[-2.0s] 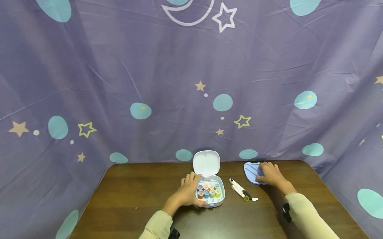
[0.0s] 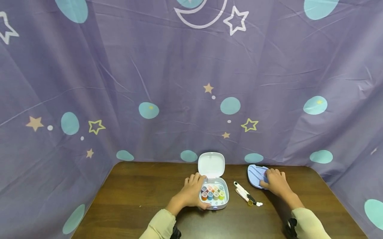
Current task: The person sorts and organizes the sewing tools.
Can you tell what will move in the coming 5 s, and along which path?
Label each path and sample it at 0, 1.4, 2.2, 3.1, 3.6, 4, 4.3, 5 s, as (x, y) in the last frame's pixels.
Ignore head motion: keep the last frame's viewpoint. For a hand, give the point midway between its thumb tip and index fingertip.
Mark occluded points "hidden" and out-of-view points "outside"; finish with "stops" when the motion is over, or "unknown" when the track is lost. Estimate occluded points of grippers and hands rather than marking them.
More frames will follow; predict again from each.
light blue insert tray: (259, 177) (228, 171) (219, 183) (213, 189) stops
right hand: (259, 180) (229, 174) (221, 185) (215, 191) (214, 192) stops

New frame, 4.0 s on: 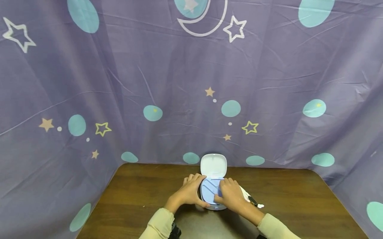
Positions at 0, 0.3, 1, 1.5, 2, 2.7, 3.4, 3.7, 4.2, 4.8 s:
right hand: (215, 192) (215, 192) (214, 193) (214, 192) (214, 193) (219, 179) (241, 183) (245, 192) stops

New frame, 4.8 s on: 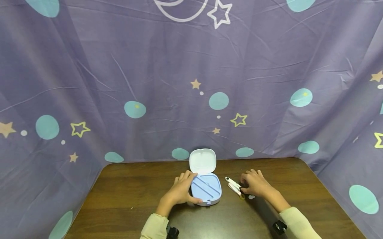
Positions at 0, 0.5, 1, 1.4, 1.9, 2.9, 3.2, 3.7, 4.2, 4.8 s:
white thread snips with black cap: (236, 185) (237, 183) (238, 182) (237, 181) (237, 180) (236, 181) (237, 181) (237, 179) (234, 175) (227, 171)
right hand: (238, 188) (240, 186) (241, 185) (240, 185) (239, 184) (239, 184) (239, 185) (240, 183) (237, 180) (228, 177)

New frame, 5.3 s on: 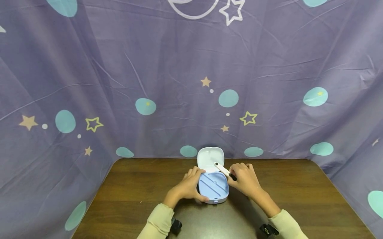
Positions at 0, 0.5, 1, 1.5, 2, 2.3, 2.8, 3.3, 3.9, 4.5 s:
white thread snips with black cap: (226, 172) (218, 177) (215, 182) (214, 182) stops
right hand: (227, 177) (220, 183) (218, 187) (216, 187) (215, 188) (214, 189) stops

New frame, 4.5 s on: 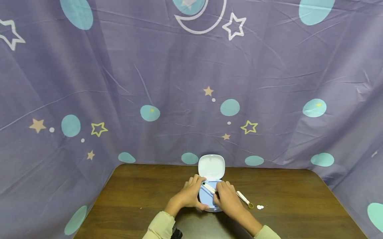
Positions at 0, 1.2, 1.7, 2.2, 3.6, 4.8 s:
right hand: (212, 194) (212, 195) (212, 194) (212, 194) (234, 177) (241, 200)

